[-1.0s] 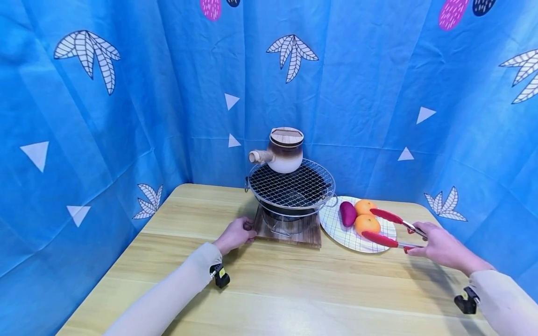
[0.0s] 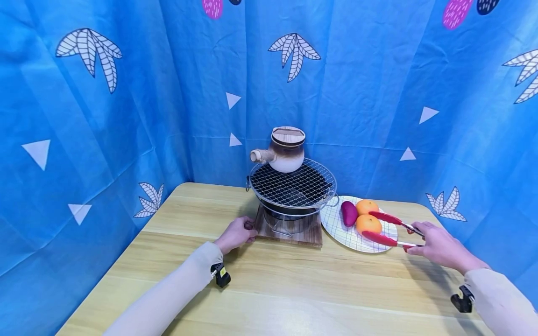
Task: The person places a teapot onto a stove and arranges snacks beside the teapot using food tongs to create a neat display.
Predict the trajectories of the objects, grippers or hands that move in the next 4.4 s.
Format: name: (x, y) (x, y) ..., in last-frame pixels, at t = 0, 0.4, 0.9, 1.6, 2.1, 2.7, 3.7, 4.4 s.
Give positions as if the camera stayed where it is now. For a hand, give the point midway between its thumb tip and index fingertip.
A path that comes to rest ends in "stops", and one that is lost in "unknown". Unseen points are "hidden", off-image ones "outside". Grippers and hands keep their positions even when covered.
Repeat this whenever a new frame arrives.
red food tongs: (399, 233) (399, 234) (399, 234) (402, 231) (403, 223) (400, 208) (393, 188) (375, 175)
orange mandarin: (368, 226) (368, 225) (368, 225) (370, 222) (370, 214) (365, 200) (358, 181) (342, 169)
right hand: (406, 240) (406, 240) (406, 241) (409, 237) (408, 228) (406, 213) (400, 194) (381, 181)

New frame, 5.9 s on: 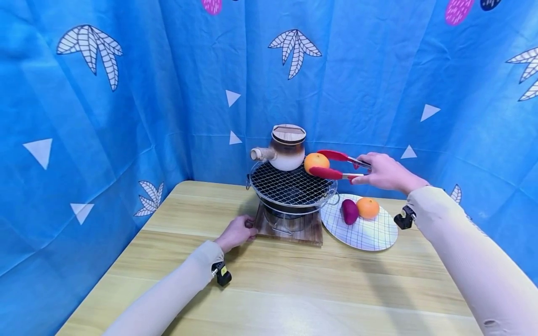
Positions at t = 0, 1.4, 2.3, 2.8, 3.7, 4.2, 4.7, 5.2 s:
red food tongs: (346, 168) (350, 168) (371, 178) (378, 185) (386, 196) (391, 202) (395, 208) (396, 211)
right hand: (351, 173) (356, 173) (379, 183) (384, 191) (392, 202) (397, 208) (398, 214) (401, 218)

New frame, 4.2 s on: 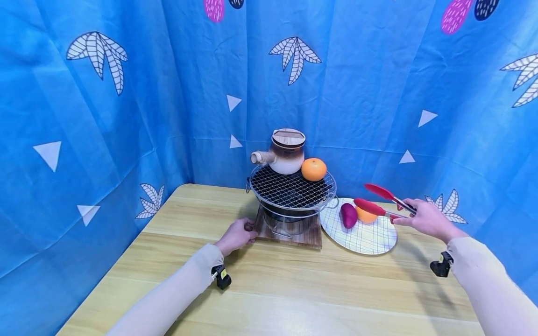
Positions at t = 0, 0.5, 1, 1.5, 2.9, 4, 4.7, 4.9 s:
red food tongs: (390, 206) (393, 212) (395, 215) (396, 218) (395, 221) (398, 217) (395, 211) (394, 208)
orange mandarin: (367, 214) (367, 214) (367, 214) (367, 214) (367, 212) (369, 209) (363, 202) (361, 199)
right hand: (396, 212) (397, 218) (399, 222) (399, 225) (399, 228) (404, 224) (401, 218) (400, 215)

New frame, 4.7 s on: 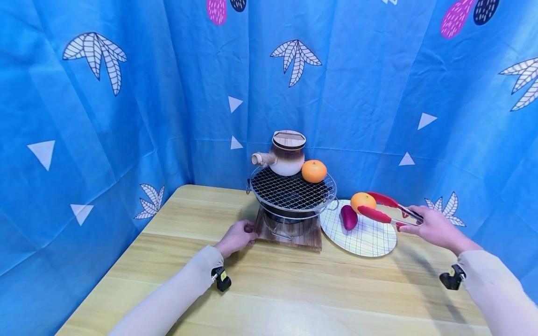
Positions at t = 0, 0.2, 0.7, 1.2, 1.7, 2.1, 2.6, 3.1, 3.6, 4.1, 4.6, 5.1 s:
red food tongs: (394, 213) (393, 210) (392, 204) (389, 199) (387, 195) (384, 192) (373, 190) (359, 189) (352, 189) (351, 190) (355, 191) (370, 195)
orange mandarin: (363, 203) (362, 201) (358, 194) (355, 190) (351, 185) (347, 183) (335, 182) (323, 183) (317, 184) stops
right hand: (400, 219) (400, 217) (398, 212) (396, 207) (393, 202) (390, 199) (379, 196) (366, 196) (358, 195) (357, 197) (361, 198) (375, 204)

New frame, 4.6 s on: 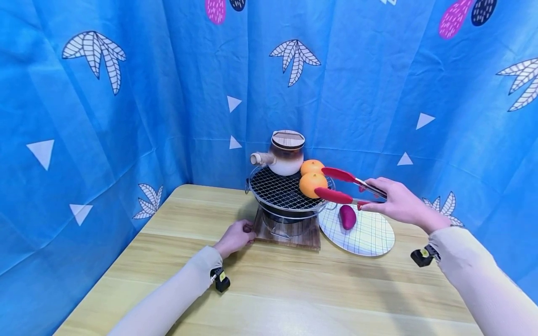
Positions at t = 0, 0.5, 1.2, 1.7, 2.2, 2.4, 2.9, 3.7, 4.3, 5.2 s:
red food tongs: (354, 190) (368, 195) (381, 206) (382, 214) (381, 219) (380, 221) (378, 224) (374, 226) stops
right hand: (359, 198) (373, 204) (387, 215) (388, 220) (384, 225) (383, 229) (381, 234) (377, 237) stops

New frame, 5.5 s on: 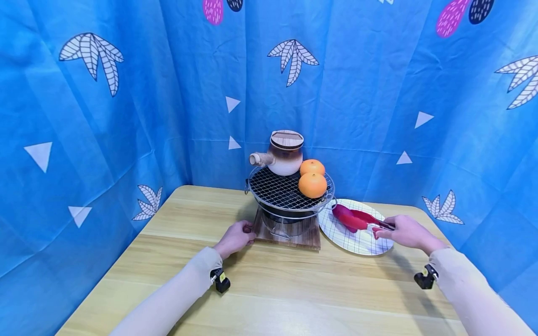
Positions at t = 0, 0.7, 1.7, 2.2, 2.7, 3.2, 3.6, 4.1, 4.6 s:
red food tongs: (372, 223) (378, 218) (386, 209) (391, 200) (388, 191) (379, 185) (363, 181) (341, 179) (325, 180)
purple sweet potato: (344, 215) (348, 207) (349, 196) (353, 188) (349, 178) (337, 171) (321, 169) (299, 171) (285, 174)
right hand: (375, 233) (382, 226) (390, 215) (397, 209) (395, 202) (386, 195) (370, 190) (347, 186) (330, 185)

